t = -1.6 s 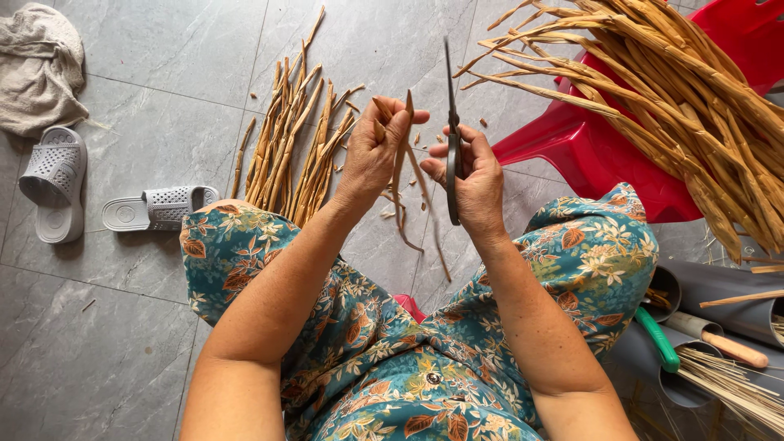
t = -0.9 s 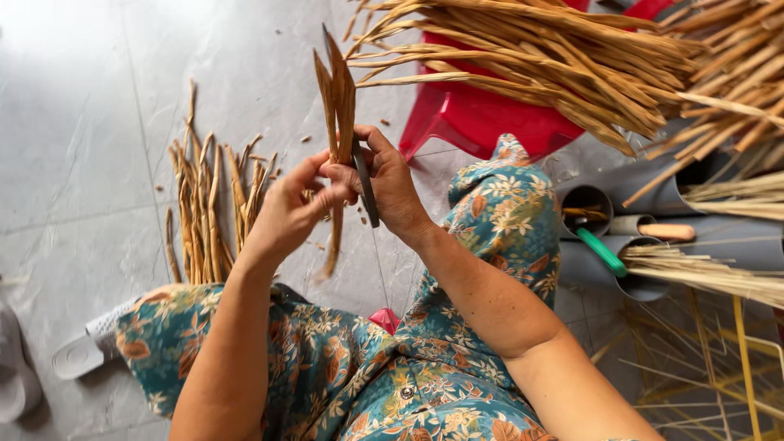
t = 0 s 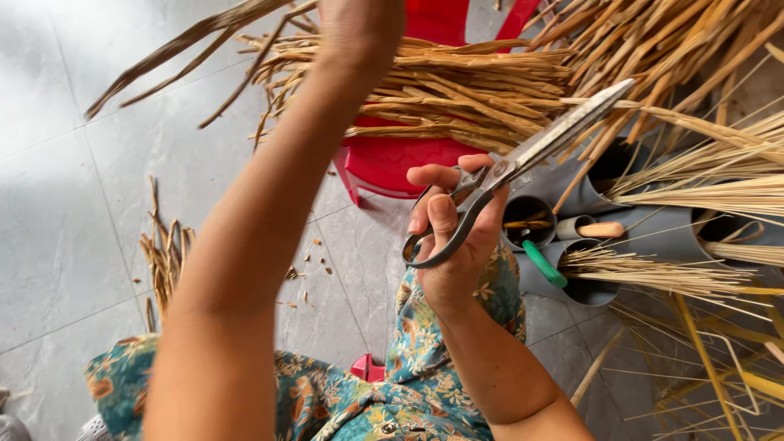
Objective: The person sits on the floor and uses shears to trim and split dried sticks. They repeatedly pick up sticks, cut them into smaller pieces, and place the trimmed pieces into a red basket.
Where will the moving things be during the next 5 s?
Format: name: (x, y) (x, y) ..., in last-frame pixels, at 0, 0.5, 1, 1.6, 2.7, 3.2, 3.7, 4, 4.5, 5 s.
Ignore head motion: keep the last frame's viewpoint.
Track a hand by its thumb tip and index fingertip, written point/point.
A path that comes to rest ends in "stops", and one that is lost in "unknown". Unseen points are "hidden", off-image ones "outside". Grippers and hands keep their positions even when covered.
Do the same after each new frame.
metal shears: (500, 174) (514, 158) (474, 123) (409, 101) (403, 133) (392, 140) (386, 141) (378, 144) (364, 151) (366, 148)
right hand: (440, 196)/(465, 162) (479, 167)/(488, 142) (450, 132)/(452, 112) (392, 96)/(394, 91) (386, 142)/(390, 130) (374, 147)/(378, 138) (369, 150)/(372, 140) (360, 154)/(364, 144) (349, 162)/(352, 150) (351, 159)/(353, 150)

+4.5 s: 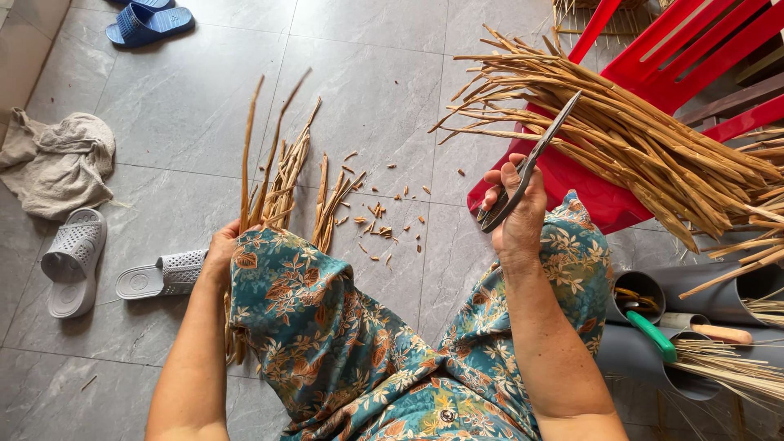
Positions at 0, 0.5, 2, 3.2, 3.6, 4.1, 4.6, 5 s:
metal shears: (527, 165) (530, 164) (433, 169) (438, 182) (440, 183) (454, 186) (446, 170) (405, 224)
small bunch of dried stalks: (251, 214) (252, 210) (411, 173) (380, 184) (373, 184) (385, 190) (363, 169) (373, 164)
left hand: (267, 218)/(271, 210) (268, 208)/(269, 203) (406, 192)/(421, 186) (386, 183)/(400, 196) (384, 184)/(395, 198) (391, 194)/(402, 207) (379, 174)/(389, 184) (390, 161)/(391, 161)
right hand: (511, 166)/(513, 160) (514, 165)/(515, 160) (415, 192)/(428, 173) (417, 209)/(426, 177) (421, 205)/(428, 189) (433, 205)/(437, 183) (417, 199)/(425, 173) (374, 225)/(380, 206)

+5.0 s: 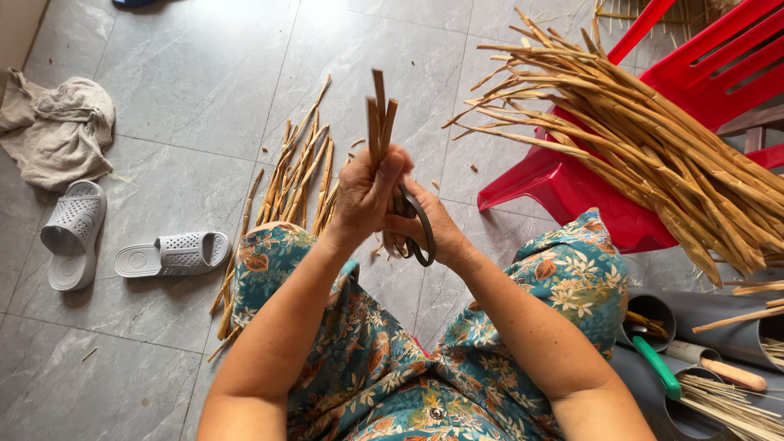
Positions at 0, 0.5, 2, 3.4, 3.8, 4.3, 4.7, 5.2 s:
metal shears: (410, 223) (462, 172) (469, 167) (475, 166) (478, 163) (493, 161) (443, 206) (544, 139)
small bunch of dried stalks: (380, 159) (450, 150) (456, 146) (464, 144) (465, 146) (437, 170) (370, 186) (317, 167)
left hand: (397, 161)/(400, 159) (277, 222)/(259, 227) (310, 227)/(287, 221) (292, 224)/(266, 221) (392, 259)/(384, 264) (340, 124)/(353, 121) (255, 89)/(281, 74) (289, 112)/(330, 111)
right hand: (377, 222)/(385, 201) (435, 159)/(440, 155) (447, 148)/(450, 136) (453, 148)/(456, 135) (458, 143)/(463, 129) (473, 156)/(473, 140) (422, 200)/(424, 187) (512, 144)/(530, 133)

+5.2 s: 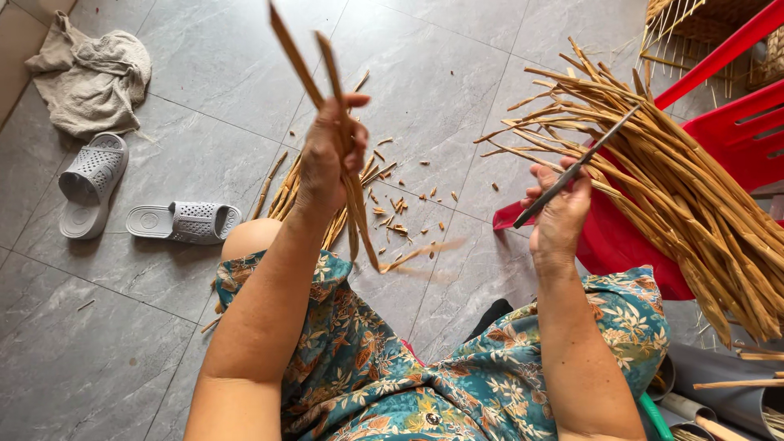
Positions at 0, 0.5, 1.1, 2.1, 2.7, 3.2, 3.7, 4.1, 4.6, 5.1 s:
metal shears: (572, 170) (529, 161) (459, 181) (497, 163) (467, 189) (463, 187) (494, 171) (498, 168) (520, 160) (510, 163)
small bunch of dried stalks: (345, 159) (448, 207) (424, 198) (446, 191) (424, 191) (425, 193) (429, 194) (449, 207) (451, 207) (433, 216)
left hand: (329, 101)/(368, 106) (464, 193)/(479, 206) (425, 149)/(443, 142) (457, 187)/(468, 176) (437, 172)/(441, 168) (437, 173)/(441, 171) (443, 182)/(448, 187) (467, 214)/(465, 216) (454, 191)/(464, 205) (440, 174)/(458, 193)
right hand: (540, 169)/(559, 162) (498, 176)/(518, 152) (441, 203)/(453, 177) (470, 182)/(485, 158) (441, 208)/(466, 177) (435, 203)/(456, 186) (458, 186)/(477, 171) (462, 182)/(488, 162) (485, 177)/(498, 157) (477, 185)/(490, 162)

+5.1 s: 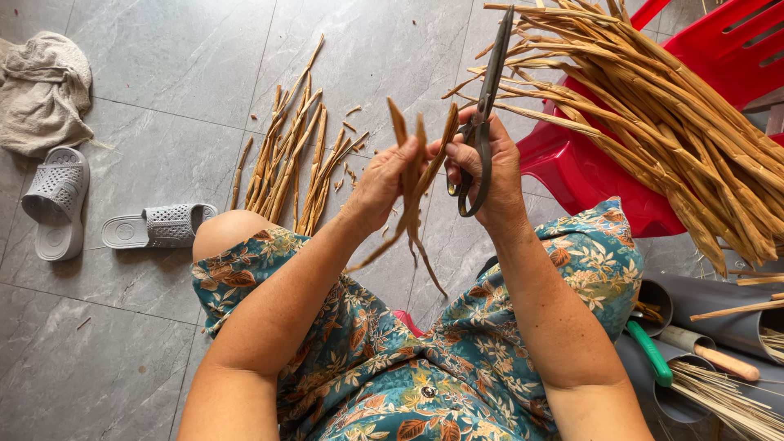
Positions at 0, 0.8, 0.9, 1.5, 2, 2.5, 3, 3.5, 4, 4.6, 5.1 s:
metal shears: (483, 115) (442, 147) (433, 151) (427, 152) (424, 152) (426, 151) (440, 138) (434, 130) (428, 125) (637, 146) (747, 191)
small bunch of dried stalks: (412, 184) (394, 166) (392, 168) (389, 172) (390, 172) (391, 172) (401, 175) (413, 166) (414, 181) (443, 59) hidden
left hand: (412, 139)/(435, 155) (404, 134)/(402, 133) (401, 132)/(399, 131) (396, 132)/(394, 136) (396, 128)/(397, 130) (400, 131)/(400, 134) (409, 136)/(421, 131) (402, 148)/(426, 155) (422, 202)/(423, 201) (427, 78)/(421, 75) unknown
right hand: (450, 144)/(462, 117) (409, 176)/(439, 130) (402, 185)/(435, 135) (398, 184)/(432, 136) (395, 184)/(427, 146) (402, 180)/(429, 148) (415, 165)/(427, 138) (416, 157)/(429, 129) (407, 156)/(430, 120) (605, 142)/(620, 126) (689, 190)/(700, 165)

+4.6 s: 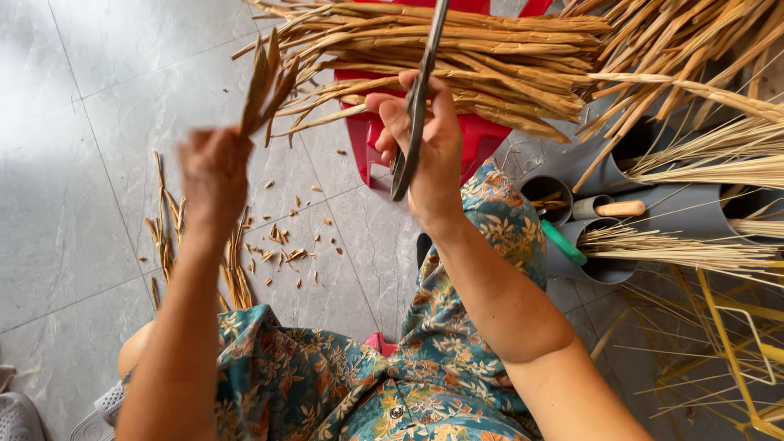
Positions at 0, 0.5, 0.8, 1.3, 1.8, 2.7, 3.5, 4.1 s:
metal shears: (420, 92) (501, 81) (520, 74) (503, 62) (434, 53) (391, 63) (307, 145) (321, 135)
small bunch of dried stalks: hidden hidden hidden hidden hidden (161, 288) (217, 189) (208, 195)
right hand: (389, 108)/(401, 83) (451, 114)/(462, 80) (480, 94)/(485, 68) (475, 72)/(478, 54) (410, 72)/(417, 55) (371, 76)/(375, 61) (298, 167)/(295, 149) (307, 182)/(303, 136)

